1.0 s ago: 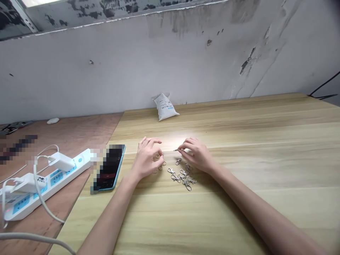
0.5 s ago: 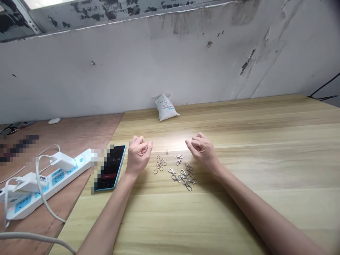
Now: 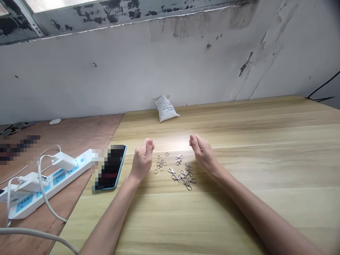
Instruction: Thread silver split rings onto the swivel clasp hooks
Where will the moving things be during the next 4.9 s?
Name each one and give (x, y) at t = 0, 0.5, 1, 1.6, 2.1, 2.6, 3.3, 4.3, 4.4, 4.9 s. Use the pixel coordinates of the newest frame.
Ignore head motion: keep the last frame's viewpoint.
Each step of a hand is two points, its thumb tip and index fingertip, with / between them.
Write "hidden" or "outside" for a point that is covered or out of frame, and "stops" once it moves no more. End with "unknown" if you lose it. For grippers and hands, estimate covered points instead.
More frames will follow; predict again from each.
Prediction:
left hand: (151, 143)/(152, 153) (162, 148)/(160, 159) (167, 154)/(168, 157) (167, 154)/(168, 156) (166, 154)/(166, 154) (165, 154)/(165, 156) (164, 155)/(163, 157) (172, 154)/(170, 155) stops
right hand: (191, 138)/(192, 148) (184, 144)/(191, 155) (181, 156)/(180, 158) (180, 154)/(180, 157) (182, 155)/(180, 158) (181, 155)/(180, 158) (182, 156)/(181, 158) (178, 156)/(179, 158) stops

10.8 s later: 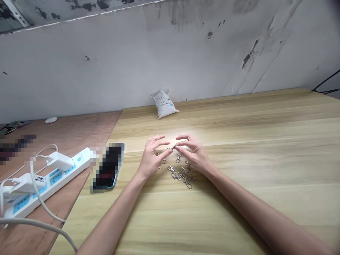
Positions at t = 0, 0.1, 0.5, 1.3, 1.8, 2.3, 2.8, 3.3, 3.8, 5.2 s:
left hand: (172, 151)/(171, 147) (172, 151)/(172, 150) (169, 151)/(169, 153) (170, 152)/(170, 153) (161, 150)/(161, 148) (164, 159)/(165, 156) (168, 156)/(170, 159) (169, 156)/(171, 158) (170, 156)/(169, 157) (172, 155)/(171, 157)
right hand: (177, 147)/(174, 148) (177, 148)/(174, 148) (177, 150)/(176, 152) (179, 149)/(177, 152) (180, 145)/(178, 145) (181, 159)/(177, 159) (178, 158)/(179, 162) (181, 157)/(183, 165) (181, 155)/(181, 160) (174, 158)/(171, 156)

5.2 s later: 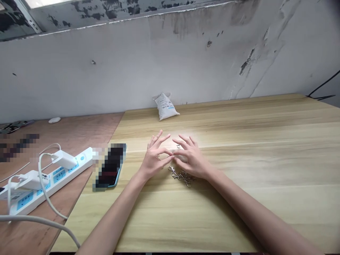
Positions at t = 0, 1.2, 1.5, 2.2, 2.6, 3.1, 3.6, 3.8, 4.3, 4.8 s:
silver swivel clasp hook: (174, 156) (174, 153) (174, 152) (177, 153) (176, 151) (176, 149) stops
silver swivel clasp hook: (172, 169) (172, 169) (172, 169) (172, 169) (173, 166) (175, 157) stops
left hand: (173, 156)/(172, 158) (171, 154)/(170, 152) (169, 152)/(169, 155) (167, 162)/(167, 162) (167, 158)/(168, 160) (167, 155)/(168, 156) (168, 155)/(167, 157) (168, 156)/(168, 158) (171, 157)/(170, 159) (173, 155)/(172, 155)
right hand: (175, 159)/(171, 157) (175, 155)/(172, 156) (176, 154)/(174, 157) (175, 159)/(176, 158) (175, 162)/(179, 170) (177, 157)/(178, 159) (177, 154)/(177, 156) (177, 154)/(178, 156) (176, 155)/(175, 154) (172, 156)/(168, 156)

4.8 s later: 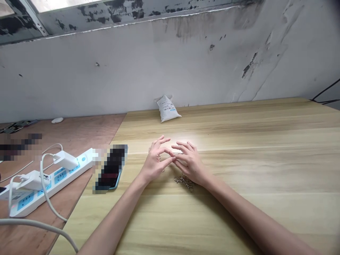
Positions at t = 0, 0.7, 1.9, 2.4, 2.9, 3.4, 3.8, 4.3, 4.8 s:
silver swivel clasp hook: (176, 157) (173, 157) (183, 153) (183, 153) (183, 153) hidden hidden hidden hidden
silver swivel clasp hook: hidden hidden (186, 174) (186, 175) (181, 170) (179, 161) (177, 155) (176, 156) (173, 157)
silver split ring: (174, 157) (170, 156) (182, 157) (182, 157) hidden hidden hidden hidden hidden
silver split ring: hidden hidden (162, 159) (162, 160) (164, 159) (165, 154) (168, 151) (170, 156) (170, 160)
left hand: (175, 157)/(174, 157) (169, 154)/(170, 157) (162, 159)/(162, 159) (162, 160)/(161, 161) (165, 159)/(164, 160) (165, 154)/(166, 155) (166, 153)/(170, 152) (168, 156)/(168, 157) (169, 159)/(168, 160)
right hand: (174, 159)/(170, 159) (175, 158)/(173, 161) (192, 175)/(192, 174) (192, 174)/(193, 175) (187, 170)/(186, 171) (183, 161)/(182, 163) (178, 156)/(175, 157) stops

